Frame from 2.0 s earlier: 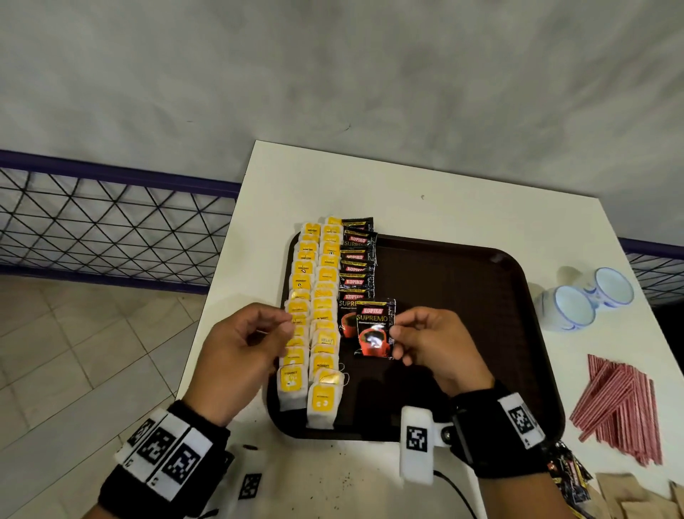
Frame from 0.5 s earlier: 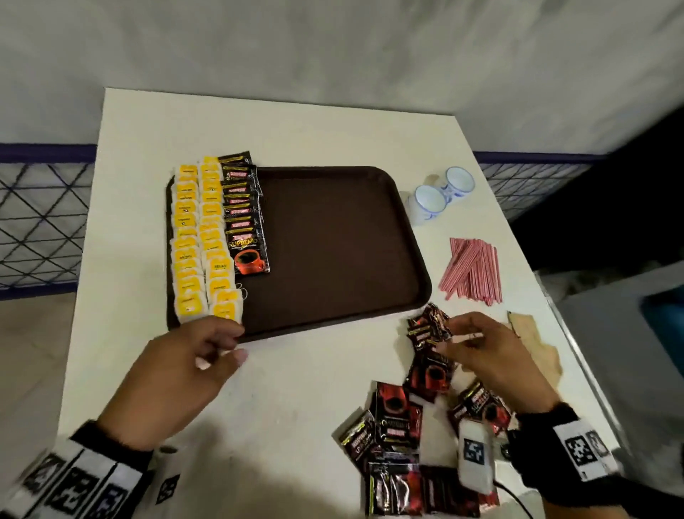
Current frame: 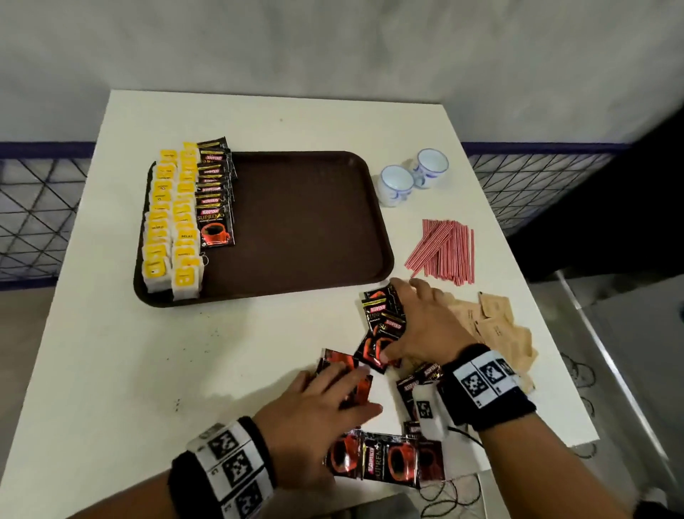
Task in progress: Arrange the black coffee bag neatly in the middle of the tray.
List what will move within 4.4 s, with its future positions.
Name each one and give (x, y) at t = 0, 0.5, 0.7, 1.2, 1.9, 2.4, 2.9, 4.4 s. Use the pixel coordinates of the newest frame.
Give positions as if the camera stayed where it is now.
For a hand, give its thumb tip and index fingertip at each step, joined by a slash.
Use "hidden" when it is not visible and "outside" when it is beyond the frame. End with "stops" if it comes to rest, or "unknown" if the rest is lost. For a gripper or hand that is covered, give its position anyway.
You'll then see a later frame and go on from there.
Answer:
black coffee sachet: hidden hidden hidden hidden hidden (221, 268) (209, 235) (219, 241)
bunch of black coffee sachets: (382, 324) (358, 330) (346, 331) (340, 322) (288, 281) (192, 270) (147, 262) (138, 268)
large bunch of black coffee sachets: (345, 385) (319, 385) (317, 381) (310, 376) (295, 373) stops
left hand: (339, 484)/(384, 399) (326, 461)/(361, 389) (321, 450)/(352, 377) (305, 432)/(339, 367) (259, 292)/(254, 266) (184, 263)/(196, 254) (138, 260)/(147, 246) (131, 269)/(138, 252)
right hand: (382, 359)/(395, 278) (367, 357)/(363, 292) (357, 352)/(351, 304) (348, 339)/(339, 304) (298, 295)/(295, 265) (218, 274)/(227, 255) (225, 231)/(227, 227) (228, 224)/(234, 217)

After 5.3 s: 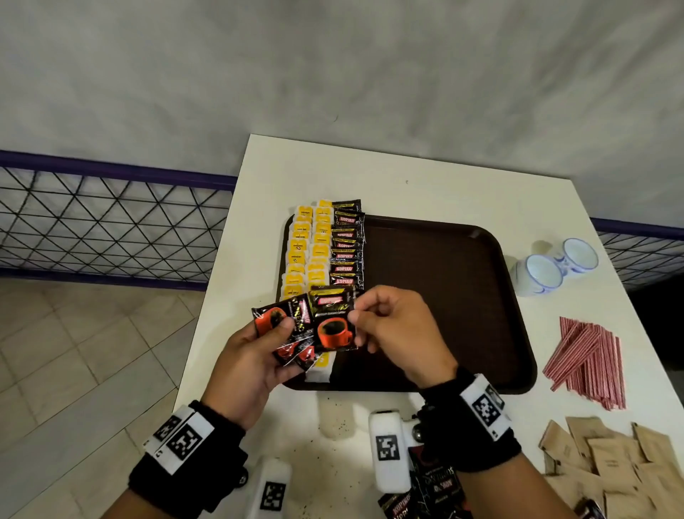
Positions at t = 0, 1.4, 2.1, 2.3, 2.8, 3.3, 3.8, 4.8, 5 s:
black coffee sachet: (333, 319) (348, 324) (347, 327) (347, 327) (348, 329) (348, 330) (348, 330) hidden hidden
black coffee sachet: hidden (266, 332) (278, 324) (296, 320) (305, 312) (353, 297) (371, 329) (344, 342) (345, 341)
black coffee sachet: hidden hidden hidden hidden hidden (300, 324) (289, 329) (290, 335) (292, 336)
bunch of black coffee sachets: (287, 330) (285, 346) (295, 342) (300, 343) (310, 342) (294, 332) (284, 336) (285, 341) (286, 343)
left hand: (291, 323)/(300, 313) (273, 341)/(280, 330) (287, 338)/(286, 310) (302, 335)/(299, 313) (289, 332)/(304, 317) (281, 330)/(285, 316) (270, 344)/(277, 322) stops
right hand: (352, 315)/(355, 315) (361, 317)/(365, 311) (355, 312)/(359, 310) (314, 333)/(328, 325) (328, 321)/(327, 290) (377, 298)/(388, 294) (397, 321)/(398, 319) (362, 327)/(363, 318) (360, 324)/(357, 316)

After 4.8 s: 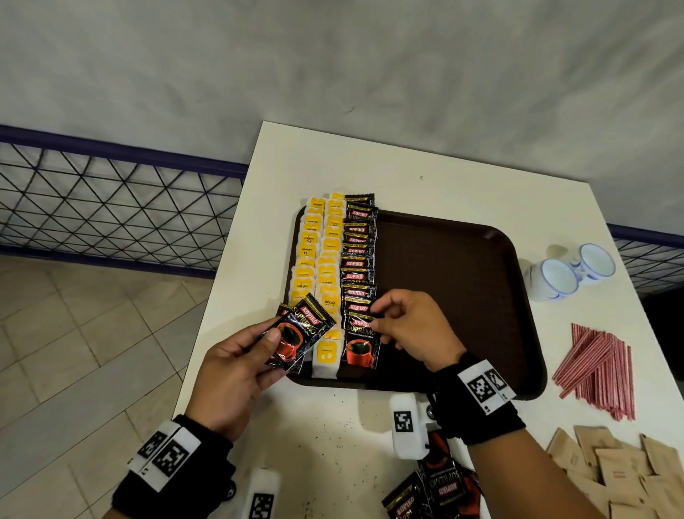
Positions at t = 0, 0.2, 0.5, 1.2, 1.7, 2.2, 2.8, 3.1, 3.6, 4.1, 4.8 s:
black coffee sachet: (360, 341) (361, 341) (359, 341) (359, 369) stops
black coffee sachet: (300, 330) (301, 331) (301, 332) (329, 311) (427, 326) (453, 365) (404, 261) (386, 240) (382, 234) (383, 234) (375, 237)
black coffee sachet: hidden hidden hidden hidden (262, 303) (269, 311) (244, 344) (235, 348) (236, 344) stops
bunch of black coffee sachets: (295, 336) (296, 338) (296, 338) (319, 316) hidden hidden hidden hidden hidden hidden hidden
left hand: (281, 335)/(285, 322) (278, 336)/(285, 320) (276, 339)/(284, 321) (301, 314)/(308, 299) (282, 324)/(270, 288) (291, 348)/(272, 299) (268, 387)/(252, 331) (263, 392)/(239, 336) (258, 394)/(233, 330) (256, 393)/(235, 330) (261, 382)/(231, 325)
right hand: (372, 324)/(373, 315) (369, 321)/(367, 313) (371, 321)/(368, 313) (361, 301)/(364, 300) (427, 311)/(434, 308) (452, 344)/(452, 336) (412, 247)/(410, 243) (394, 228)/(390, 223) (390, 225)/(386, 219) (396, 225)/(389, 219) (390, 226)/(382, 222)

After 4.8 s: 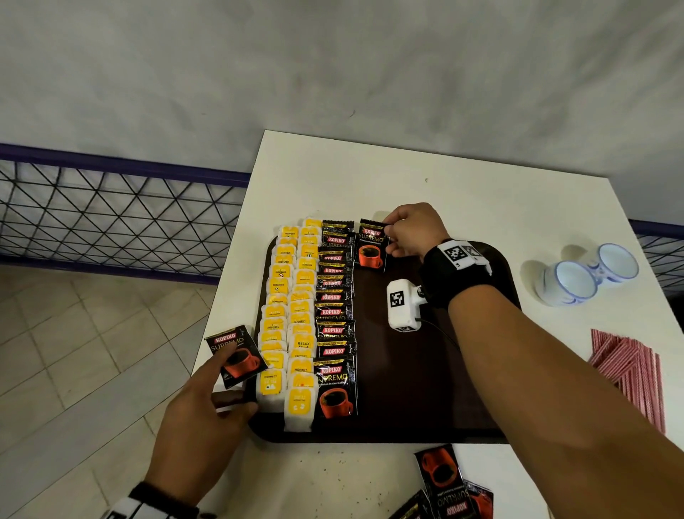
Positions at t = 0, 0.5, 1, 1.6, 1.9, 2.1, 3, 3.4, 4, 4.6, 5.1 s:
black coffee sachet: (236, 355) (234, 353) (228, 333) (315, 289) (360, 268) (380, 266) (369, 252) (371, 270) stops
large bunch of black coffee sachets: (445, 488) (445, 488) (445, 488) (445, 488) (445, 488) (445, 488) (445, 488) (445, 488) (445, 488) (424, 493) (444, 512)
left hand: (261, 395)/(232, 338) (240, 395)/(236, 340) (219, 361)/(232, 330) (301, 315)/(289, 303) (298, 321)/(291, 309) (260, 343)/(258, 338) (246, 368)/(248, 360) (248, 371)/(249, 363) outside/(402, 484) outside outside
right hand: (393, 232)/(385, 228) (388, 225)/(378, 226) (393, 222)/(386, 215) (337, 289)/(337, 285) (377, 272)/(380, 267) (399, 269)/(397, 265) (391, 259)/(385, 257) (406, 260)/(403, 259) (490, 505)/(494, 468) outside outside

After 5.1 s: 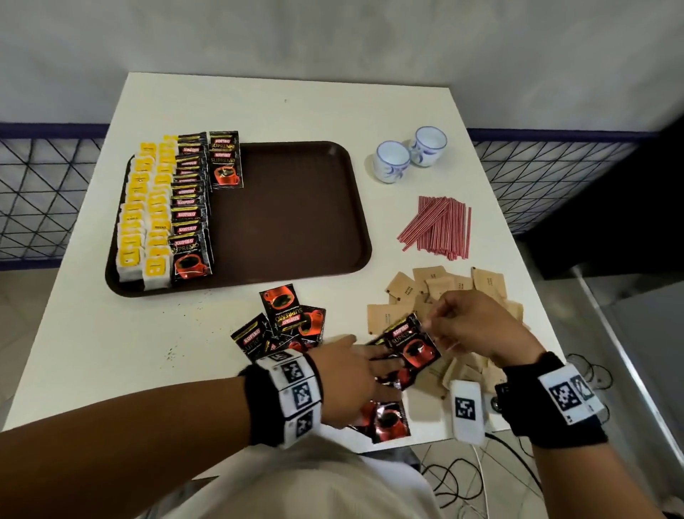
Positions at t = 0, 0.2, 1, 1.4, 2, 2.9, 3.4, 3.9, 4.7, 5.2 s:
large bunch of black coffee sachets: (280, 325) (280, 325) (289, 343) (296, 358) (314, 383) (310, 389) (295, 390) (280, 367) (243, 274) (197, 237)
black coffee sachet: (413, 344) (399, 338) (382, 341) (349, 387) hidden hidden hidden hidden hidden hidden
black coffee sachet: (362, 415) (331, 406) (301, 421) (301, 421) hidden hidden hidden hidden hidden hidden
black coffee sachet: (389, 416) (361, 412) (346, 407) (346, 407) hidden hidden hidden hidden hidden hidden
black coffee sachet: (392, 366) (357, 356) (336, 357) (336, 357) hidden hidden hidden hidden hidden hidden
left hand: (371, 417)/(408, 390) (332, 409)/(369, 382) (288, 402)/(299, 312) (292, 413)/(311, 322) (291, 413)/(305, 317) (305, 413)/(305, 377) (290, 424)/(283, 401) (277, 374)/(276, 360) (214, 272)/(221, 265) (195, 223)/(200, 210)
right hand: (425, 326)/(434, 324) (401, 343)/(413, 327) (387, 337)/(386, 332) (349, 383)/(354, 349) (330, 418)/(351, 367) (322, 405)/(321, 382) (303, 424)/(306, 397) (302, 389)/(302, 366) (268, 263)/(282, 248) (204, 227)/(218, 217)

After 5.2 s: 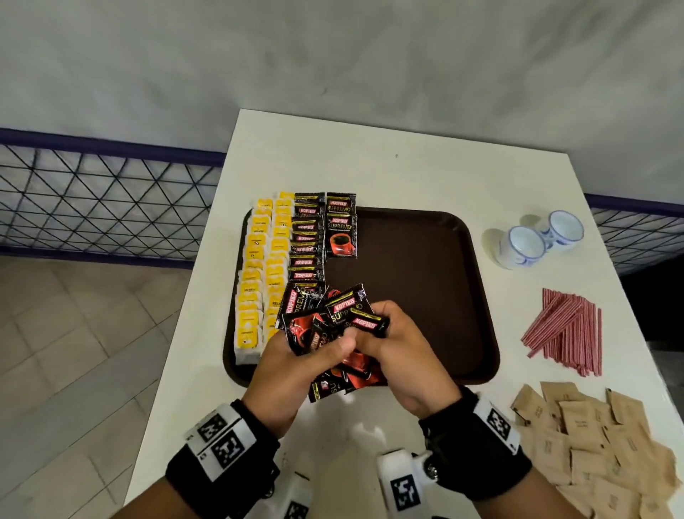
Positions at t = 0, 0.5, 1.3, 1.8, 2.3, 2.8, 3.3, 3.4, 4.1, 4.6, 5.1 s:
black coffee sachet: hidden hidden (359, 287) (359, 297) (355, 311) (351, 302) (343, 266) (339, 266) (346, 252) (340, 249) (341, 251)
large bunch of black coffee sachets: (332, 338) (324, 320) (330, 334) (328, 342) (323, 346) (321, 339) (319, 316) (317, 314) (287, 323) (287, 321) (289, 315)
left hand: (350, 340)/(350, 318) (327, 314)/(325, 296) (337, 329)/(341, 308) (337, 341)/(329, 345) (334, 345)/(338, 333) (329, 336)/(320, 343) (329, 313)/(330, 311) (329, 308)/(329, 298) (296, 313)/(293, 309) (297, 313)/(299, 302) (295, 307)/(297, 292)
right hand: (345, 332)/(356, 317) (356, 317)/(346, 307) (355, 295)/(346, 281) (359, 283)/(356, 280) (371, 293)/(354, 296) (356, 302)/(354, 298) (355, 275)/(352, 268) (351, 278)/(353, 276) (358, 248)/(362, 243) stops

